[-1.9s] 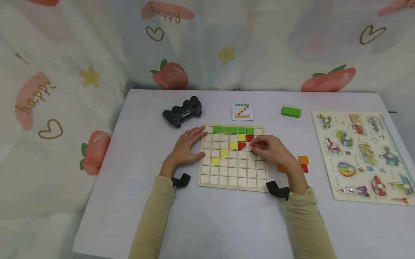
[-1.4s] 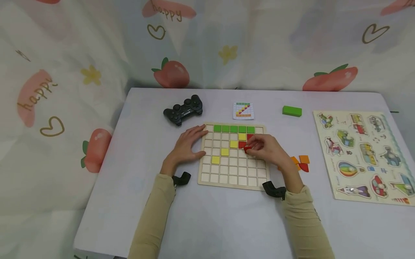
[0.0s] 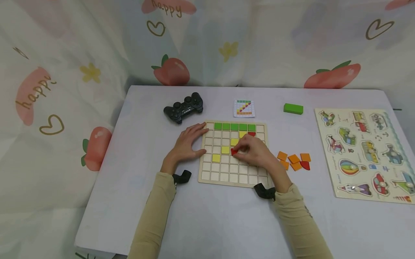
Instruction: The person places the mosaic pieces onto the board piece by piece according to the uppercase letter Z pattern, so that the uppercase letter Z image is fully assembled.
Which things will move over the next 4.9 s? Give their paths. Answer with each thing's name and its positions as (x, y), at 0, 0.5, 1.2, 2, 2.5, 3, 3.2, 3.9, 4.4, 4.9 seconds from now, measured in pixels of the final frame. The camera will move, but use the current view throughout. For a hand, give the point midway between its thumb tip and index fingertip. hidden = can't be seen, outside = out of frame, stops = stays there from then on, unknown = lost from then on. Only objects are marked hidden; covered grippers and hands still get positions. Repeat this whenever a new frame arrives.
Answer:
red quarter-circle tile: (305, 165) (305, 165) (307, 166) (308, 167) (284, 154) (261, 142) (246, 143) (224, 159) stops
right hand: (241, 154) (250, 146) (313, 162) (309, 167) (301, 153) (267, 142) (253, 146) (232, 158) (244, 148) (312, 153)

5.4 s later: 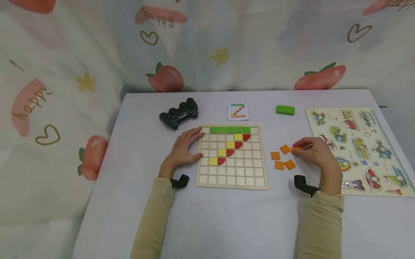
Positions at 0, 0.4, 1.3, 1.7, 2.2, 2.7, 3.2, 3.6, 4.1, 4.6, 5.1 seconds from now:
orange square tile: (296, 150) (295, 148) (212, 168) stops
orange square tile: (285, 149) (285, 149) (285, 149) (285, 149) (285, 149) (282, 148) (281, 148) (279, 149) (255, 148) (222, 162) (221, 170)
right hand: (298, 149) (299, 147) (222, 166) (220, 169) (238, 153) (281, 144) (285, 148) (287, 147) (264, 147) (232, 160) (229, 167)

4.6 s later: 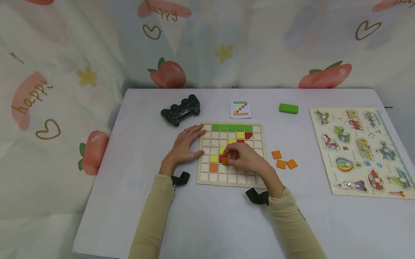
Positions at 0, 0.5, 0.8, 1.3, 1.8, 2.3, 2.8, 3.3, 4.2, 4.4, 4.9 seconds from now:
orange square tile: (224, 160) (222, 168) stops
orange square tile: (276, 155) (276, 155) (276, 155) (274, 155) (273, 156) (271, 155) (243, 161) (232, 168) stops
right hand: (234, 159) (230, 166) (231, 165) (273, 150) (281, 157) (278, 155) (253, 160) (242, 166) (275, 157) (289, 166) (284, 164)

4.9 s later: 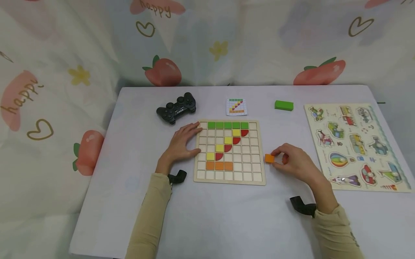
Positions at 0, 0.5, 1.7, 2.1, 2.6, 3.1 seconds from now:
orange square tile: (270, 158) (242, 166) (238, 166) stops
orange square tile: (287, 161) (287, 161) (287, 161) (287, 161) (288, 160) (260, 162)
right hand: (280, 161) (252, 167) (255, 162) (283, 157) (289, 161) (264, 163)

